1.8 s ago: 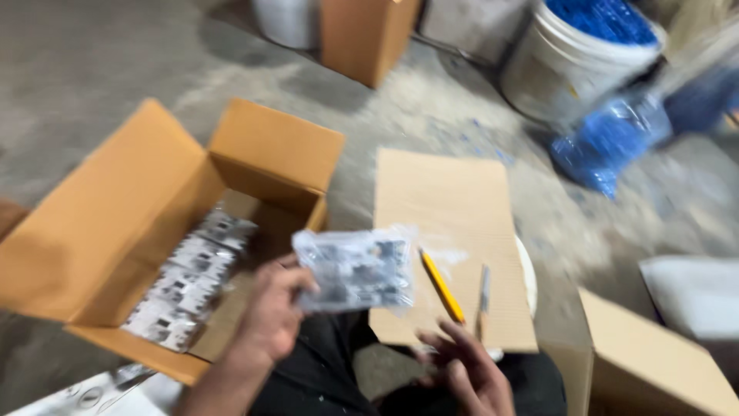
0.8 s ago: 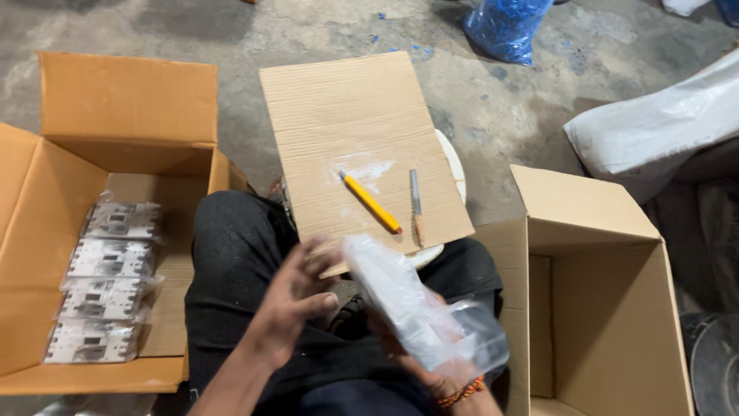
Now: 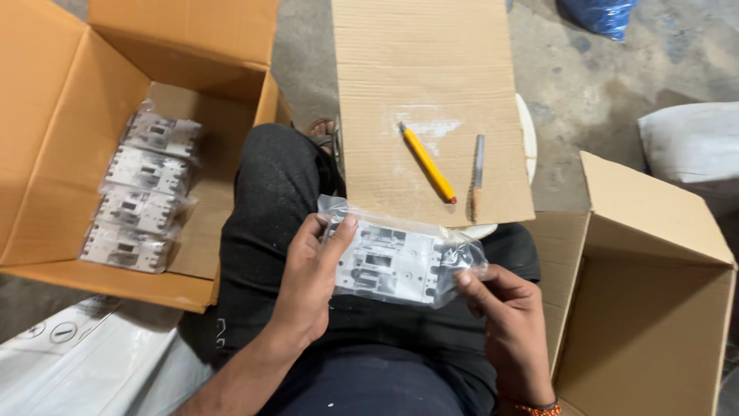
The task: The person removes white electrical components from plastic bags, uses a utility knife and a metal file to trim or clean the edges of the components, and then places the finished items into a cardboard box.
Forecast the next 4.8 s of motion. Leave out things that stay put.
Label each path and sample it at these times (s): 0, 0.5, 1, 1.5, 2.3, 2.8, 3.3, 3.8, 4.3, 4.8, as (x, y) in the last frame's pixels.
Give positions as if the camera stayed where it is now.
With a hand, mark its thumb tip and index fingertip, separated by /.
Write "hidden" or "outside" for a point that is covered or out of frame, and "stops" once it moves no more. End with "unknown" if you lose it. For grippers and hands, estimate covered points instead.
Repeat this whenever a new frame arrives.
white electrical component: (385, 263) (388, 266) (398, 274) (429, 281) (437, 272) (431, 266) (409, 265) (392, 224) (427, 175) (434, 175)
clear plastic bag: (400, 259) (407, 263) (416, 274) (371, 251) (303, 231) (307, 231) (316, 243) (359, 209) (435, 150) (443, 145)
metal file with wooden handle: (477, 178) (477, 178) (477, 178) (477, 178) (477, 178) (477, 178) (477, 178) (477, 178) (483, 164) (443, 241)
left hand: (348, 222)/(354, 224) (340, 218)/(363, 227) (337, 220)/(367, 232) (307, 202)/(331, 218) (241, 183)/(268, 195) (237, 177)/(265, 192) (299, 228)/(289, 197) (384, 221)/(370, 189) (444, 171)/(432, 140) (467, 169)/(433, 139)
right hand: (464, 279)/(459, 275) (497, 277)/(486, 275) (474, 288)/(460, 269) (478, 288)/(469, 286) (495, 280)/(489, 288) (480, 270)/(459, 260) (455, 268)/(434, 256) (425, 239)/(410, 229) (481, 175)/(496, 177) (461, 256)/(453, 272)

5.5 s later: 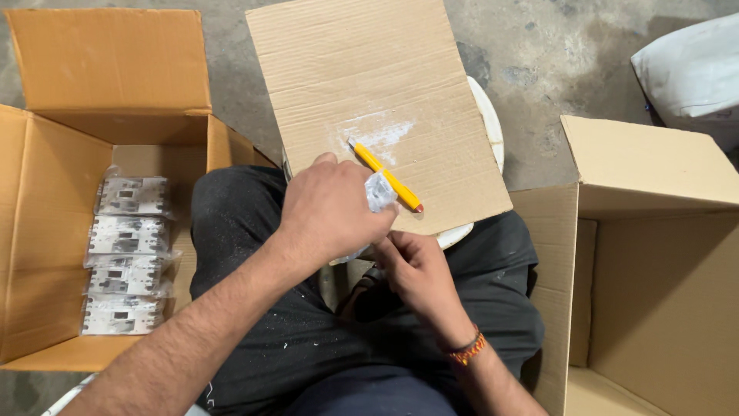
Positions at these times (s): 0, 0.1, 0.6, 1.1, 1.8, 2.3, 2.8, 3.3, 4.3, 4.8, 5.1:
white electrical component: (372, 206) (371, 204) (372, 199) (373, 204) (368, 221) (407, 275) (427, 295) (387, 262) (372, 219) (375, 210) (371, 210)
clear plastic bag: (379, 190) (375, 189) (375, 188) (379, 192) (371, 188) (384, 319) (299, 317) (368, 249) (376, 207) (378, 200) (373, 201)
metal file with wooden handle: (394, 256) (392, 254) (382, 243) (380, 251) (395, 294) (466, 246) (508, 195) (487, 194) (377, 267) (374, 259) (371, 258)
left hand: (389, 213)/(362, 194) (387, 209)/(361, 187) (389, 208)/(369, 188) (391, 211)/(364, 188) (391, 213)/(362, 194) (417, 308)/(380, 258) (334, 322)/(334, 296) (374, 280)/(369, 252) (362, 236)/(356, 211) (360, 225)/(363, 205) (359, 226)/(359, 208)
right hand: (379, 241)/(378, 265) (380, 244)/(382, 272) (381, 248)/(387, 278) (386, 256)/(387, 285) (407, 309)/(416, 337) (467, 257)/(439, 247) (497, 228)/(466, 237) (486, 227)/(458, 234) (387, 280)/(396, 303) (381, 267)/(392, 295) (379, 268)/(388, 297)

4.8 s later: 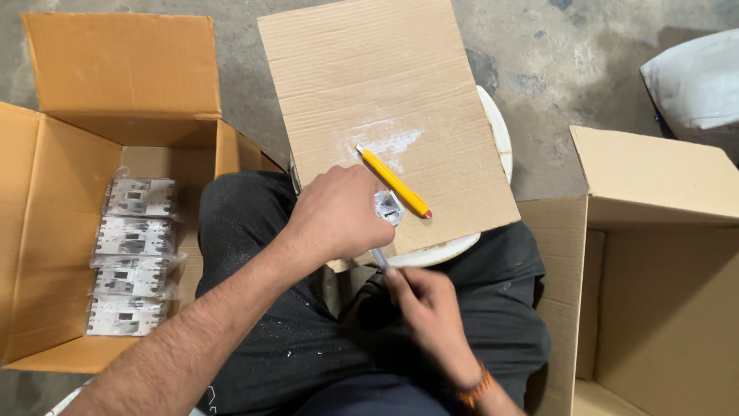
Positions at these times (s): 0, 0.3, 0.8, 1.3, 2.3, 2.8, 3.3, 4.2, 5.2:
white electrical component: (385, 214) (381, 214) (378, 215) (375, 224) (320, 349) (340, 310) (266, 335) (279, 379) (279, 400)
clear plastic bag: (388, 205) (383, 205) (383, 205) (381, 209) (272, 386) (249, 377) outside outside outside
yellow utility knife: (395, 183) (395, 183) (395, 183) (395, 183) (395, 183) (395, 183) (384, 180) (361, 323) (371, 339)
metal file with wooden handle: (382, 262) (379, 261) (379, 265) (379, 266) (413, 209) stops
left hand: (370, 228)/(373, 209) (369, 229)/(369, 212) (368, 229)/(368, 209) (369, 232)/(367, 209) (315, 369)/(324, 317) (266, 345)/(262, 302) (280, 395)/(281, 341) outside/(289, 312) outside/(300, 338)
right hand: (389, 271)/(399, 299) (386, 271)/(395, 301) (389, 281)/(400, 308) (387, 288)/(394, 310) (396, 306)/(385, 271) (364, 361)/(384, 309) (364, 213)/(375, 198) (346, 370)/(335, 349) (361, 392)/(354, 372)

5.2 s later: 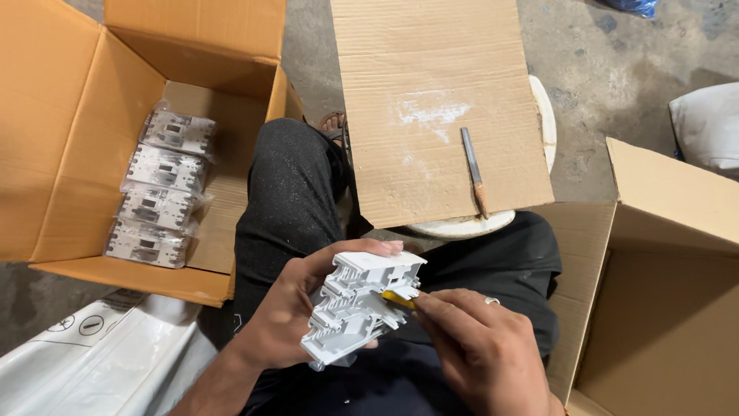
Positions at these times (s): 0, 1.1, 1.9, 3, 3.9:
white electrical component: (361, 304) (354, 316) (365, 338) (368, 338) (351, 240)
clear plastic bag: (335, 361) (293, 370) (311, 375) (310, 378) (323, 305)
yellow utility knife: (398, 299) (424, 324) (400, 331) (405, 328) (424, 160)
left hand: (374, 350)/(385, 252) (338, 277)/(379, 300) (369, 290)/(388, 317) (364, 286)/(395, 318) (349, 256)/(361, 225)
right hand: (424, 320)/(421, 299) (455, 343)/(443, 316) (429, 350)/(404, 323) (430, 345)/(421, 322) (426, 205)/(426, 180)

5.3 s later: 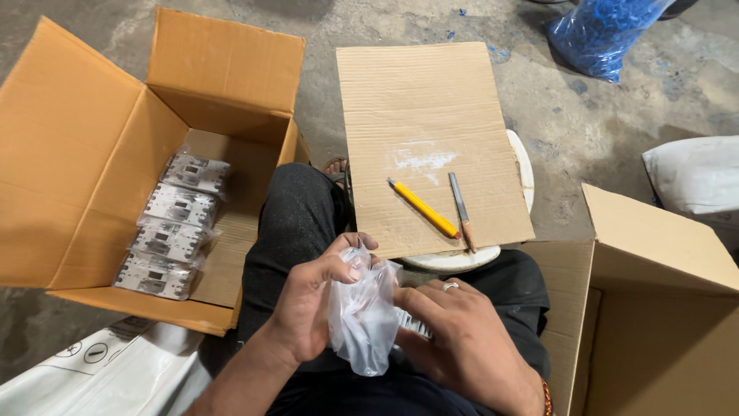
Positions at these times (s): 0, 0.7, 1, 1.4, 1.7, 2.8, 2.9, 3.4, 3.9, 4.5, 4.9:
white electrical component: (411, 321) (464, 304) (448, 311) (438, 318) (435, 326) (507, 345) (510, 356) (488, 333) (478, 329) (487, 327) (483, 348)
clear plastic bag: (363, 312) (422, 286) (411, 298) (411, 291) (410, 299) (424, 284) (441, 287) (478, 318) (483, 334) (508, 315) (491, 348)
left hand: (350, 271)/(373, 244) (408, 283)/(385, 258) (418, 340)/(407, 283) (382, 285)/(378, 277) (387, 288)/(385, 281) (473, 313)/(463, 319) (484, 326)/(474, 329) (496, 332)/(494, 331) (453, 316)/(450, 310) (529, 343)/(528, 298) (480, 351)/(480, 295)
right hand: (402, 342)/(392, 294) (463, 326)/(465, 302) (443, 331)/(439, 305) (438, 338)/(440, 311) (437, 351)/(439, 320) (544, 392)/(556, 360) (545, 385)/(557, 362) (543, 366)/(548, 332) (528, 348)/(539, 298) (510, 313)/(494, 286) (518, 312)/(527, 286)

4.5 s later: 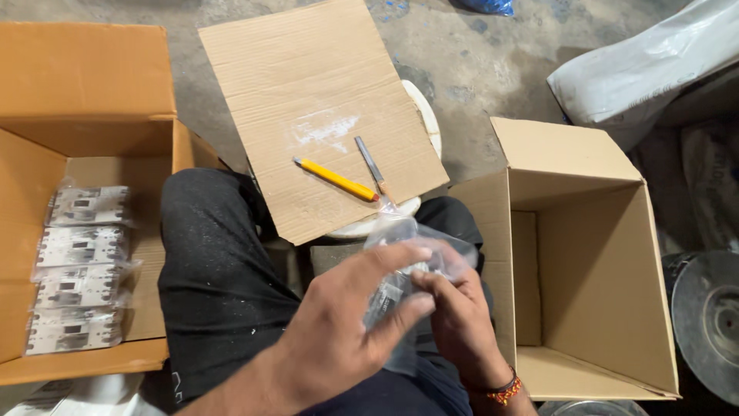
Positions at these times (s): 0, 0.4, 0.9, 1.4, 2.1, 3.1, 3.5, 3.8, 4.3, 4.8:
white electrical component: (395, 295) (407, 314) (438, 306) (554, 297) hidden hidden hidden hidden hidden hidden
clear plastic bag: (413, 277) (415, 311) (438, 304) (555, 296) hidden hidden hidden hidden hidden hidden
bagged white electrical component: (88, 206) (88, 206) (88, 206) (88, 206) (88, 206) (94, 212) (118, 157) (349, 246) (364, 256) (344, 294)
left hand: (419, 304)/(414, 258) (408, 316)/(403, 261) (414, 319)/(393, 238) (376, 311)/(354, 252) (355, 315)/(356, 267) (107, 219)/(85, 185) outside (184, 258)/(208, 207) (256, 274)/(250, 261) (298, 305)/(298, 248)
right hand: (424, 273)/(409, 249) (433, 269)/(438, 241) (477, 311)/(467, 272) (565, 297)/(583, 291) (529, 301)/(542, 295) unknown

